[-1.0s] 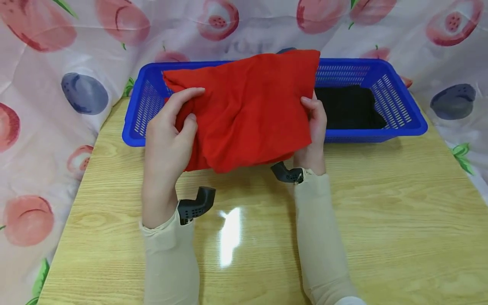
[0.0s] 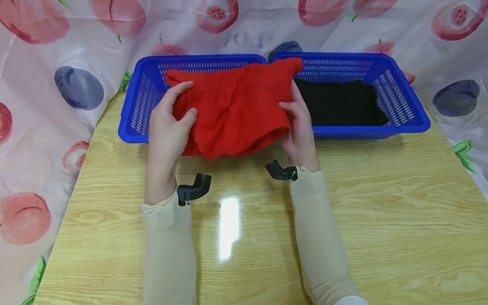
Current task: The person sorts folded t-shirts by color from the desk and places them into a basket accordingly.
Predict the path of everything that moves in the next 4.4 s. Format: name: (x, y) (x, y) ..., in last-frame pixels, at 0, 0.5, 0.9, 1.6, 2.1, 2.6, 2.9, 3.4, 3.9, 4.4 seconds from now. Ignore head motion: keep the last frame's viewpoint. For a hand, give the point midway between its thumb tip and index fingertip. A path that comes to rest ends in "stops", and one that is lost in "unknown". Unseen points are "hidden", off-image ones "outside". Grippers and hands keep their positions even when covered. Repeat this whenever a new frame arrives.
folded red t-shirt: (233, 108) (219, 101) (207, 93) (202, 89) (201, 97) (201, 101) (203, 103) stops
left hand: (193, 94) (171, 78) (156, 70) (151, 68) (161, 81) (158, 89) (161, 92) (164, 90) (166, 88) (177, 100)
right hand: (285, 87) (275, 84) (265, 75) (257, 74) (241, 87) (238, 89) (238, 89) (243, 85) (246, 81) (239, 86)

